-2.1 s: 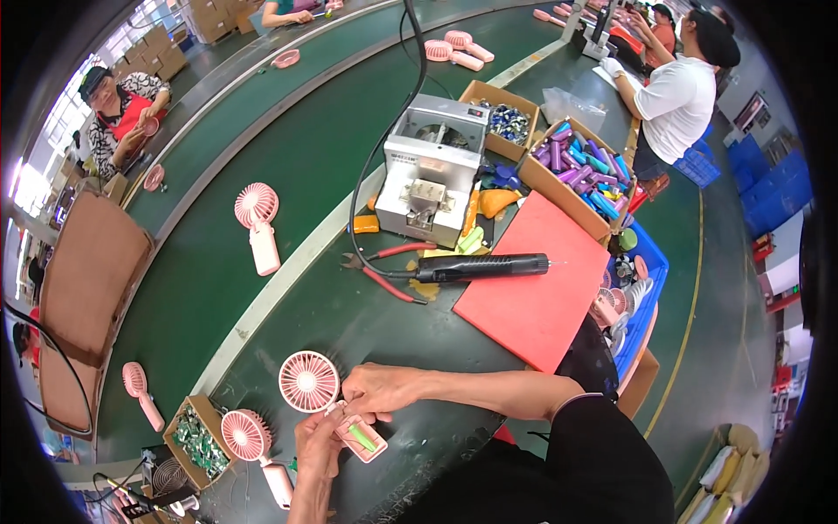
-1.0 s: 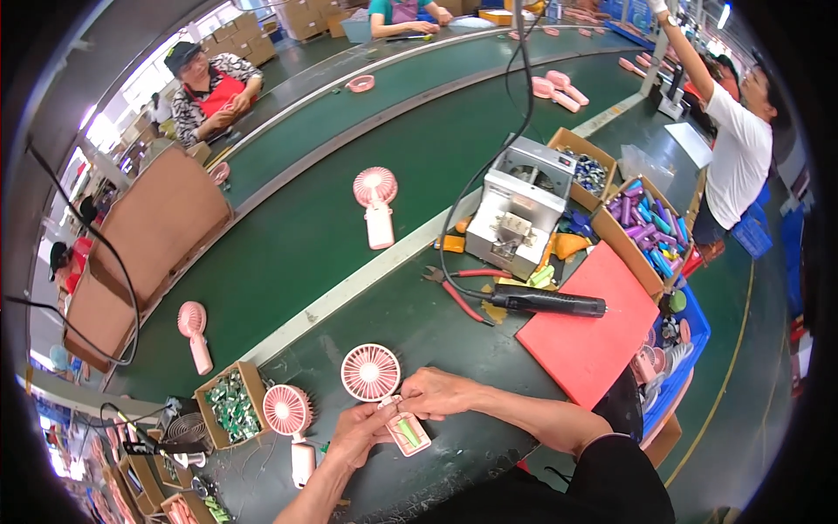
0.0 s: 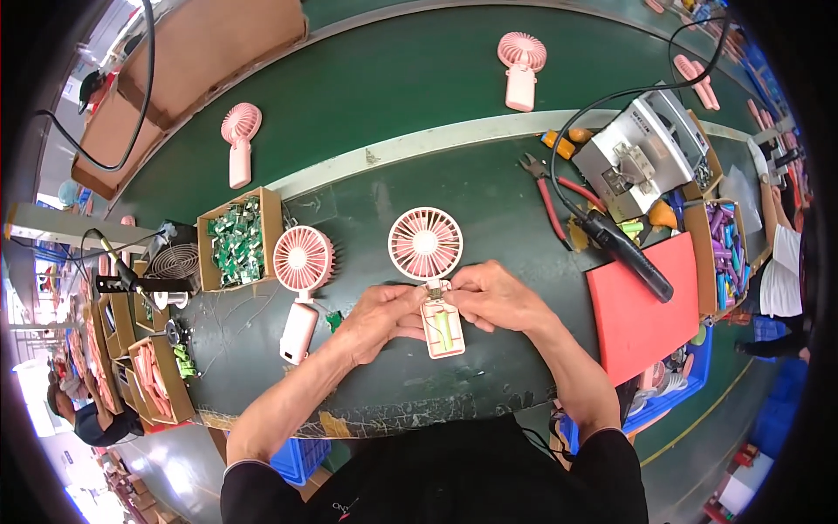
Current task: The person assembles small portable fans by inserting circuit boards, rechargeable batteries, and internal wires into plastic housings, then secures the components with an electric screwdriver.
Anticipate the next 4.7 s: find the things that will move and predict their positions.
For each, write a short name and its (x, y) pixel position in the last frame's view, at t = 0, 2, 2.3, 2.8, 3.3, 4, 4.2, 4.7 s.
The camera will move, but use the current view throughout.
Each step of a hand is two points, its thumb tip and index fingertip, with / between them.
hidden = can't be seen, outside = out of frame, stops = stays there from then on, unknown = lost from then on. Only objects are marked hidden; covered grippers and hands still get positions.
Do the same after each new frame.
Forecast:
pink handheld fan: (432, 274) (424, 263) (421, 263) (432, 271) (410, 274) (419, 272) stops
left hand: (424, 289)/(437, 300) (437, 281)/(446, 279) (432, 277)/(440, 276) (443, 287)/(453, 288) (429, 298)/(436, 287) stops
right hand: (448, 297)/(453, 307) (447, 294)/(455, 259) (463, 274)/(460, 262) (459, 286)/(455, 283) (450, 285)/(444, 283) (451, 287)/(452, 285) stops

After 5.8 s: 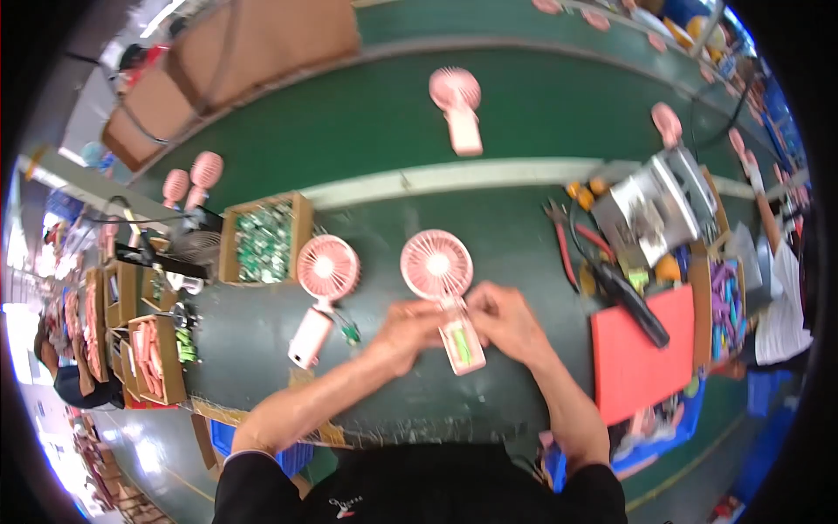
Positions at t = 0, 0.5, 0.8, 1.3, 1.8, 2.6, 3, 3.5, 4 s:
pink handheld fan: (445, 293) (444, 290) (470, 289) (477, 279) (469, 281) (463, 282) (461, 283) (463, 283) (468, 285)
pink handle cover: hidden hidden hidden hidden hidden (112, 339) (353, 361) (423, 352) (414, 357)
left hand: (457, 313)/(464, 314) (452, 305)/(462, 305) (480, 301)/(489, 309) (374, 357)/(374, 339) (153, 338)/(149, 331) (120, 348)/(109, 336) (350, 381)/(340, 376) (442, 325)/(429, 306) (470, 302)/(460, 322)
right hand: (469, 314)/(473, 315) (467, 306)/(463, 303) (487, 304)/(486, 300) (491, 294)/(492, 288) (483, 298)/(485, 291) (478, 299)/(481, 295) (474, 299)/(475, 293) (478, 297)/(479, 292) (480, 299)/(483, 295)

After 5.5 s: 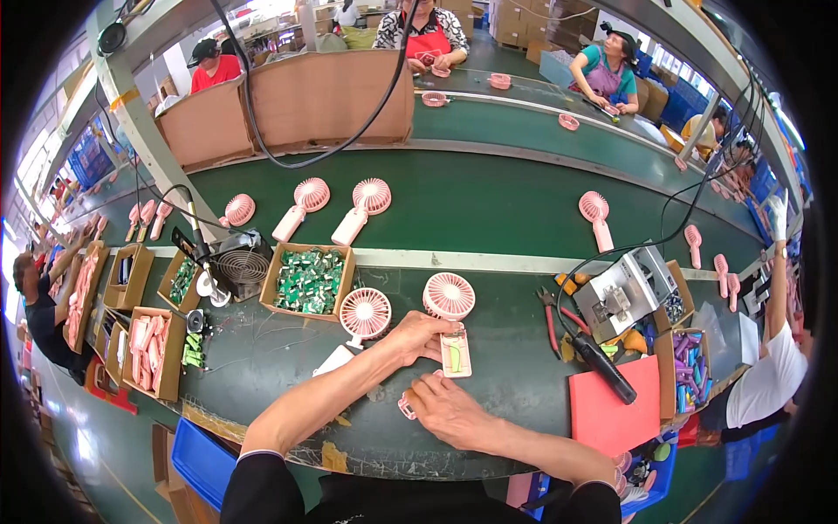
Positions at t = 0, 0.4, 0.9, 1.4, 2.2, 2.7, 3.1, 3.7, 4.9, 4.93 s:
pink handheld fan: (452, 320) (453, 326) (455, 349) (451, 349) (446, 353) (455, 363) (454, 356) (455, 358) (460, 349) (459, 350)
pink handle cover: (418, 402) (409, 424) (524, 377) (515, 370) (489, 353) (491, 359) (516, 365) (505, 379) (478, 375) (478, 376)
left hand: (456, 325)/(459, 330) (458, 332)/(460, 338) (461, 356)/(465, 366) (457, 361)/(463, 369) (454, 374)/(461, 373) (459, 378)/(467, 376) (460, 365)/(468, 371) (462, 368)/(470, 369) (455, 346)/(476, 361) (457, 348)/(475, 362)
right hand: (435, 418)/(414, 393) (432, 431)/(413, 417) (520, 392)/(525, 363) (510, 387)/(509, 367) (472, 370)/(476, 359) (471, 378)/(478, 364) (511, 372)/(505, 365) (498, 388)/(507, 364) (474, 385)/(490, 364) (474, 385)/(490, 365)

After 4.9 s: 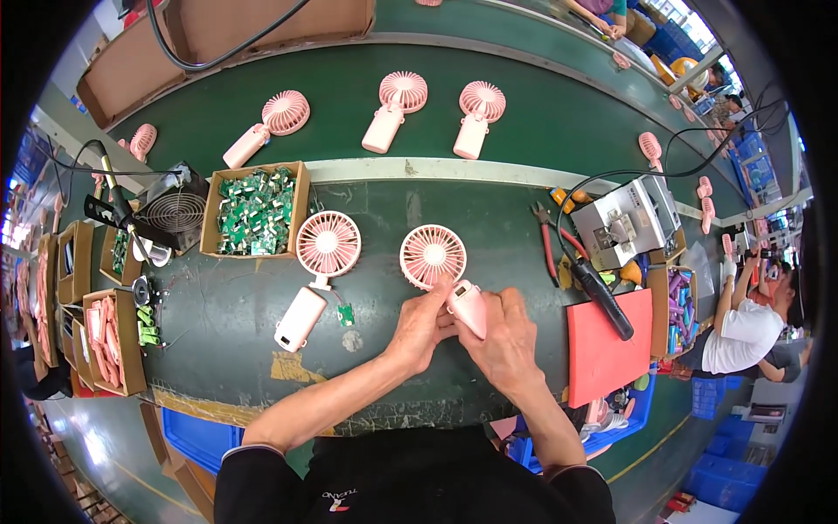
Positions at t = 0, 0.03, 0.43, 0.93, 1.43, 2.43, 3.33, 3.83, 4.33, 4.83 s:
pink handheld fan: (446, 279) (446, 279) (447, 284) (450, 282) (452, 280) (450, 256) (476, 251) (465, 241) (475, 244) (472, 238)
pink handle cover: (470, 309) (469, 310) (468, 313) (470, 310) (472, 308) (474, 296) (484, 290) (476, 282) stops
left hand: (442, 276)/(465, 291) (444, 278)/(464, 291) (458, 289)/(465, 294) (459, 286)/(468, 294) (464, 286)/(469, 293) (457, 273)/(467, 270) (482, 272)/(485, 269) (468, 261)/(479, 256) (475, 270)/(484, 255) (472, 278)/(481, 269)
right hand: (466, 321)/(484, 296) (466, 321)/(484, 297) (465, 324)/(483, 310) (467, 323)/(484, 308) (468, 323)/(487, 310) (466, 332)/(465, 307) (469, 319)/(457, 306) (463, 306)/(454, 292) (463, 308)/(459, 294) (459, 298)/(456, 274)

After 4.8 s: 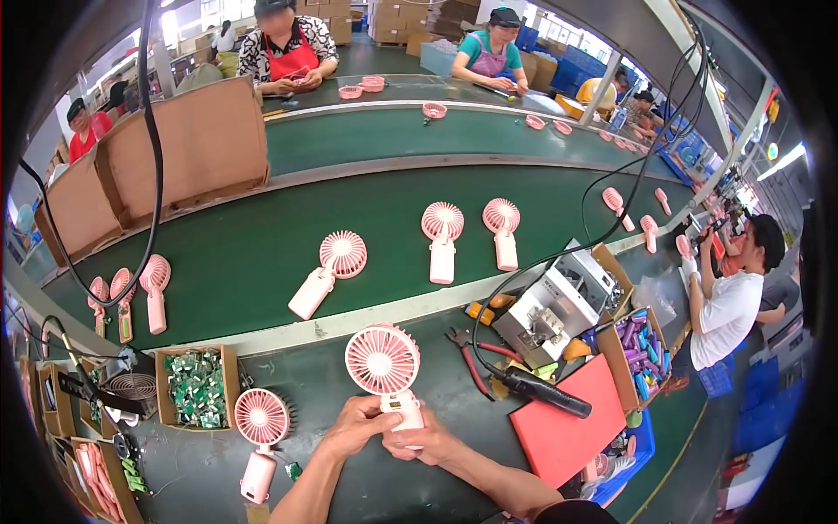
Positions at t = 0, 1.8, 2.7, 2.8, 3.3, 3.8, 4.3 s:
pink handheld fan: (390, 381) (381, 392) (404, 383) (416, 379) (416, 382) (418, 382) (408, 390)
pink handle cover: (405, 417) (397, 425) (414, 416) (423, 412) (423, 416) (425, 416) (416, 423)
left hand: (399, 418)/(408, 405) (399, 421)/(407, 411) (415, 418)/(421, 404) (419, 415)/(424, 404) (418, 419)/(424, 407) (418, 417)/(424, 405) (416, 424)/(421, 411)
right hand: (390, 439)/(384, 417) (391, 449)/(384, 440) (409, 444)/(399, 434) (416, 437)/(406, 428) (411, 440)/(405, 426) (410, 439)/(411, 429) (404, 442)/(406, 435)

